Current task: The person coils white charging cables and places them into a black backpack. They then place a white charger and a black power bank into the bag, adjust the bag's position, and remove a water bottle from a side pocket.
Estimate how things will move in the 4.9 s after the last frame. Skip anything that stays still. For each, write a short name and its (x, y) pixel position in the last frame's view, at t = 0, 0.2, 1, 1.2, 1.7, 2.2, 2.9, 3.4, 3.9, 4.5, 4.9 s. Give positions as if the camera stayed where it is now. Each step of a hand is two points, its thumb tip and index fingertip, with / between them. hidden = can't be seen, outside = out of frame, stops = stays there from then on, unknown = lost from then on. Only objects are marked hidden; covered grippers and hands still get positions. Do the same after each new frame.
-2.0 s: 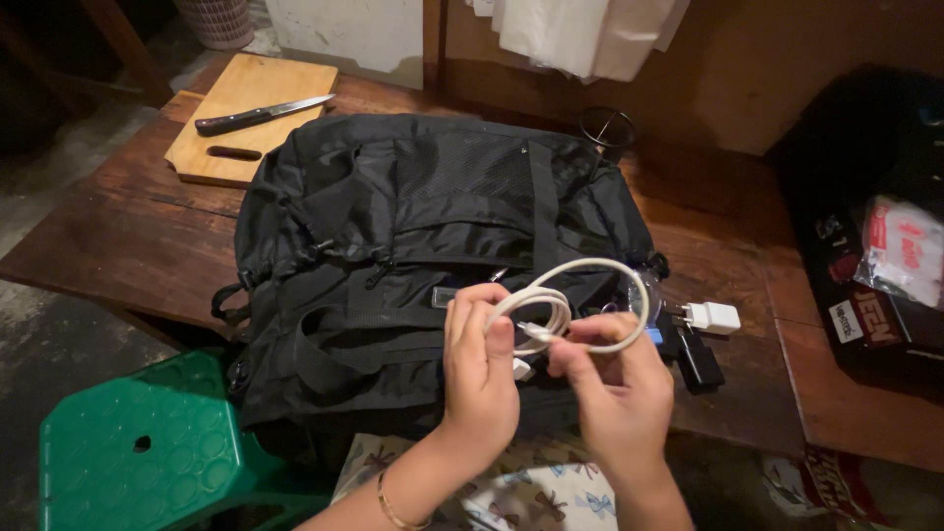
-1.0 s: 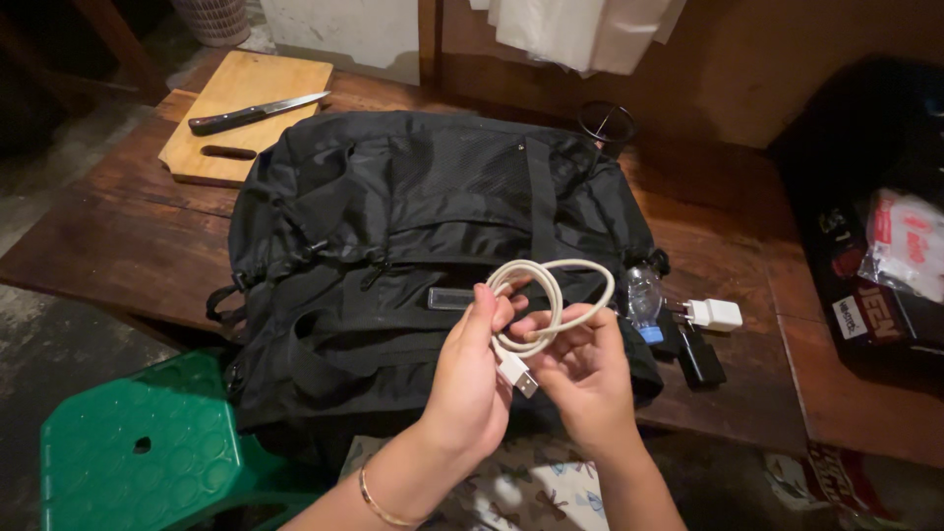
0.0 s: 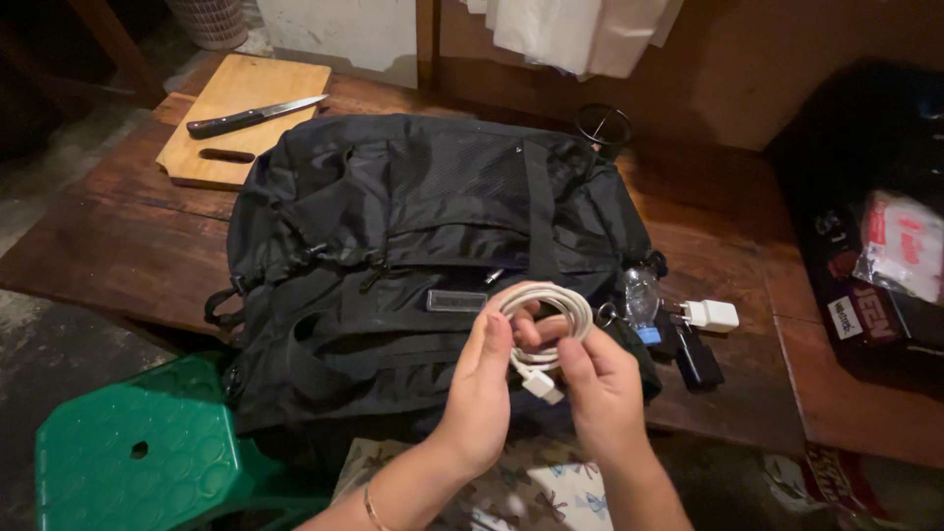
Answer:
white charging cable: (544, 324) (537, 363) (523, 381) (514, 368) (510, 338) (524, 326) (517, 336) (555, 343) (542, 354) (465, 313) (452, 288)
left hand: (488, 312)/(535, 302) (493, 301)/(518, 292) (540, 358)/(526, 340) (534, 332)/(518, 339) (496, 307)/(486, 315) (493, 323)/(504, 344) (486, 317)/(501, 332) (556, 361)/(534, 310) (527, 333)/(520, 328) (419, 285)/(407, 256) (419, 256)/(402, 247)
right hand: (575, 340)/(546, 329) (561, 357)/(554, 370) (548, 368)/(545, 369) (546, 371)/(536, 360) (578, 365)/(554, 365) (564, 343)/(558, 329) (529, 355)/(540, 326) (567, 365)/(573, 338) (559, 374)/(559, 348) (488, 309)/(489, 301) (475, 278)/(470, 276)

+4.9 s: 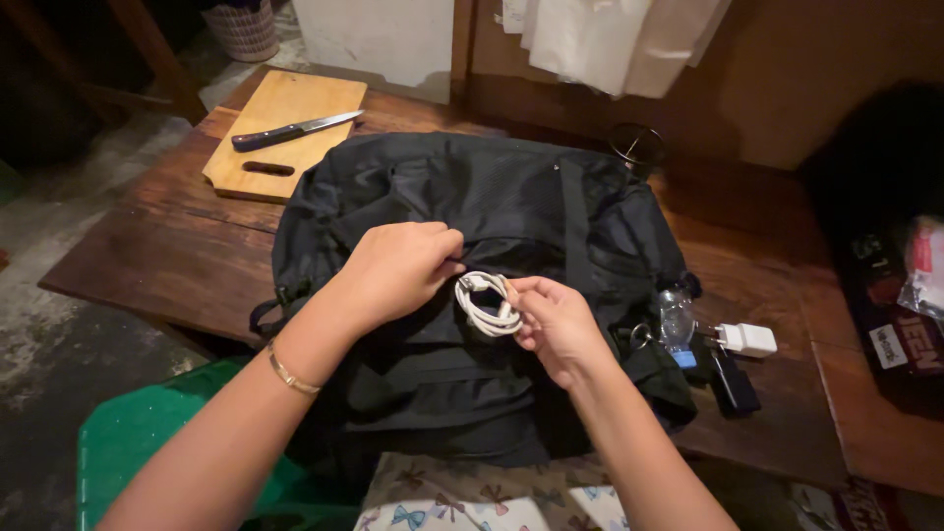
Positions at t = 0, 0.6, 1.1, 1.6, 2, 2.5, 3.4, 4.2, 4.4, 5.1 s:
white charging cable: (487, 302) (474, 279) hidden hidden hidden hidden hidden hidden hidden hidden
left hand: (458, 271)/(443, 262) (456, 270)/(446, 269) (469, 283)/(472, 282) (466, 285)/(471, 283) (496, 298)/(496, 293) (498, 298)/(492, 291) (382, 303)/(370, 284) (407, 300)/(401, 261) (404, 300)/(403, 259) (417, 287)/(411, 256)
right hand: (510, 294)/(504, 291) (498, 269)/(507, 271) (532, 311)/(535, 286) (533, 305)/(533, 294) (561, 313)/(560, 292) (538, 312)/(535, 294) (419, 300)/(435, 289) (421, 289)/(432, 286) (417, 291)/(431, 283) (599, 282)/(611, 291)

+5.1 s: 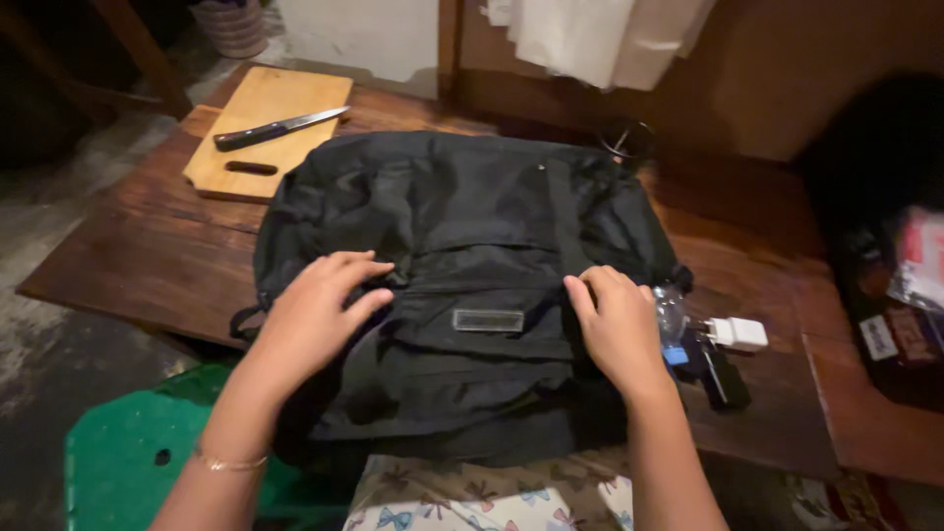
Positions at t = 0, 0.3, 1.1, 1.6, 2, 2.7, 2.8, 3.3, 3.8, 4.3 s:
white wall charger: (739, 335) (714, 325) (525, 277) (437, 266) (443, 268) (442, 260) (446, 253) (442, 257) (444, 190) (448, 196)
left hand: (391, 293)/(385, 261) (464, 298)/(454, 280) (414, 273)/(409, 249) (405, 254)/(402, 252) (424, 251)/(425, 235) (428, 234)/(425, 226) (428, 234)/(425, 224) (426, 238)/(428, 226) (431, 243)/(434, 225) (430, 246)/(430, 216)
right hand: (579, 281)/(591, 290) (717, 313)/(721, 301) (528, 278)/(561, 233) (451, 300)/(460, 273) (455, 290)/(465, 249) (437, 282)/(460, 254) (433, 268)/(464, 248) (452, 282)/(461, 268) (457, 251)/(467, 239) (461, 256)/(477, 251)

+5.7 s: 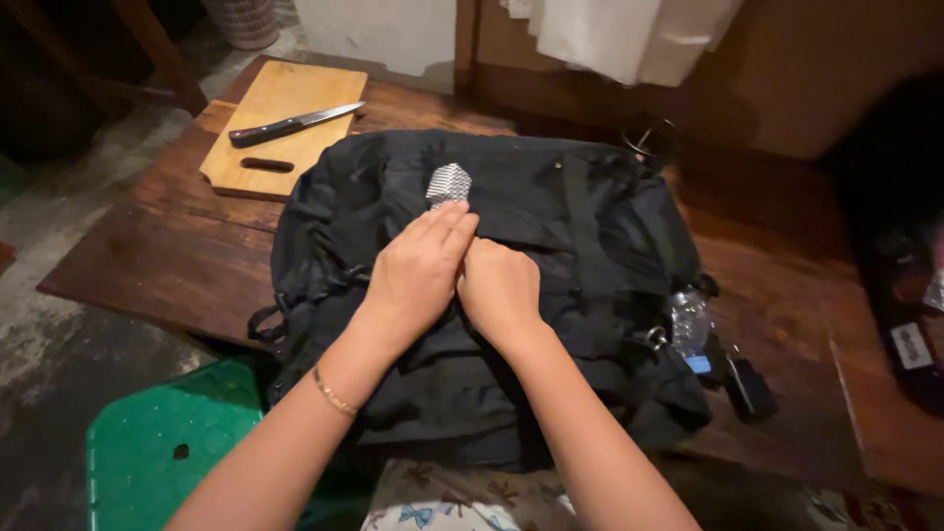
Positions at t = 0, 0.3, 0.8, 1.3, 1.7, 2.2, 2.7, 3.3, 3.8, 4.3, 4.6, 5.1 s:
black wall charger: (749, 391) (749, 391) (741, 365) (760, 298) (627, 296) (540, 272) (485, 246) hidden hidden hidden hidden hidden
black wall charger: (715, 367) (715, 367) (715, 367) (715, 367) (715, 367) (715, 367) (715, 367) (715, 367) (715, 367) (715, 367) (718, 351) (642, 284)
left hand: (455, 245)/(465, 216) (460, 244)/(457, 227) (604, 335)/(611, 308) (478, 224)/(482, 205) (471, 243)/(470, 214) (470, 236)/(460, 225) (471, 226)/(461, 223) (472, 250)/(476, 221) (486, 242)/(494, 206) (551, 254)/(564, 211) (589, 308)/(602, 270) (477, 261)/(491, 230)
right hand: (460, 255)/(463, 257) (600, 302)/(590, 290) (726, 375)/(741, 349) (765, 286)/(796, 248) (658, 245)/(624, 267) (536, 277)/(559, 262) (487, 258)/(489, 256) (499, 236)/(511, 200) (499, 243)/(505, 207) (728, 321)/(740, 312) (693, 338)/(711, 330) (647, 261)/(676, 254)

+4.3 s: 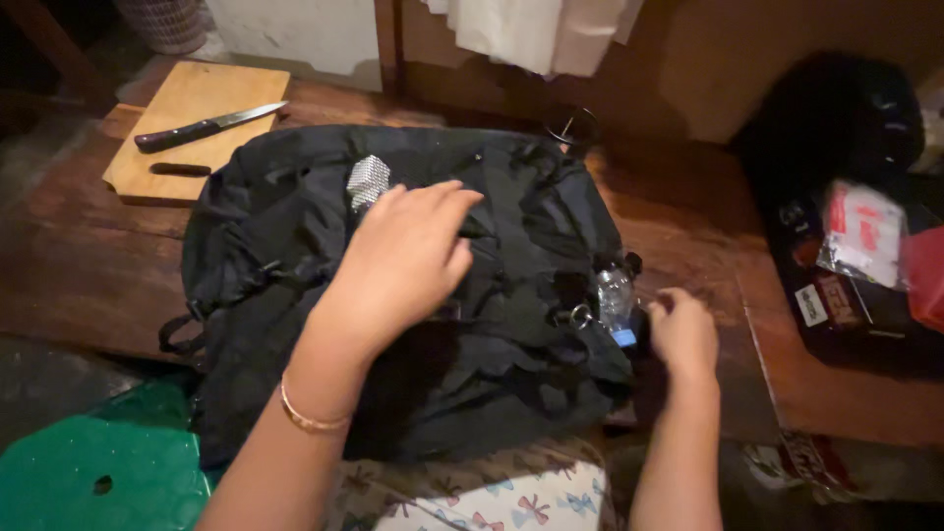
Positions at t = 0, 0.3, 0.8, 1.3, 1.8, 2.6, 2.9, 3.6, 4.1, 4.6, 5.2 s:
black wall charger: (642, 327) (640, 327) (536, 269) (415, 263) (419, 252) hidden hidden hidden hidden hidden hidden
black backpack: (404, 288) (404, 288) (404, 288) (404, 288) (404, 288) (404, 288) (404, 288) (404, 288) (413, 294) (410, 281) (429, 175)
left hand: (460, 248)/(468, 204) (503, 298)/(512, 260) (388, 262)/(398, 229) (427, 223)/(416, 219) (430, 227)/(428, 215) (428, 230)/(428, 218) (427, 232)/(425, 223) (408, 245)/(405, 229) (186, 409)/(203, 353) (194, 338)/(194, 316) (134, 7)/(62, 11)
right hand: (648, 298)/(659, 288) (622, 317)/(639, 308) (560, 247)/(584, 238) (447, 294)/(449, 296) (454, 258)/(458, 264) (472, 247)/(462, 240) (459, 251)/(461, 236) (463, 235)/(471, 207) (623, 364)/(630, 326) (629, 331)/(640, 295) (698, 87)/(692, 73)

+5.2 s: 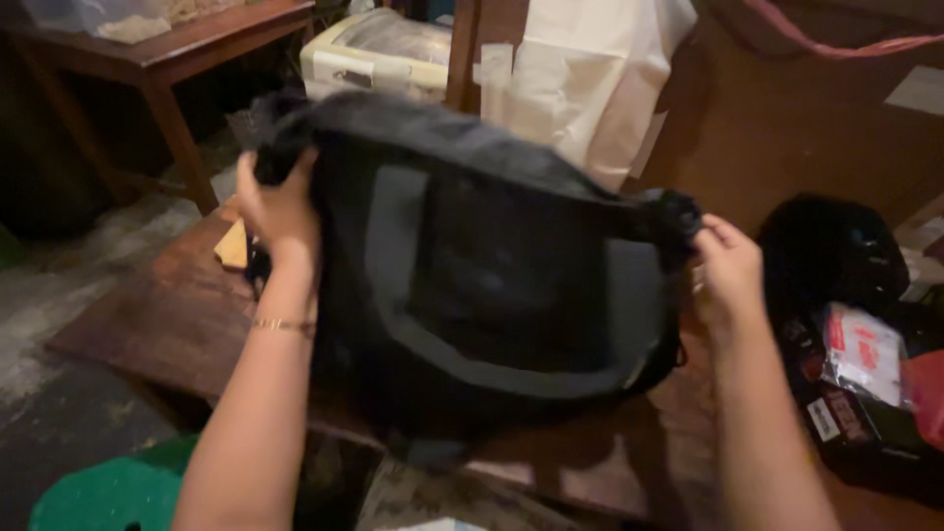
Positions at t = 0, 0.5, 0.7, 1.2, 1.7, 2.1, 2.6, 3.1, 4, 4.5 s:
black backpack: (479, 273) (440, 305) (442, 300) (468, 318) (486, 320) (495, 299) (478, 259) (485, 263) (473, 279) (481, 258)
left hand: (309, 146)/(265, 144) (256, 232)/(241, 226) (262, 224)/(247, 220) (311, 188)/(311, 186) (451, 380)/(397, 340) (408, 274)/(426, 275) (381, 306)/(387, 288) (469, 310)/(451, 296) (385, 263)/(385, 272) (445, 359)/(441, 352)
right hand: (695, 232)/(690, 222) (670, 256)/(667, 247) (632, 276)/(616, 264) (624, 373)/(637, 355) (672, 401)/(634, 373) (466, 425)/(524, 368) (452, 348)/(504, 293) (527, 352)/(527, 334) (496, 387)/(507, 358) (468, 391)/(494, 376)

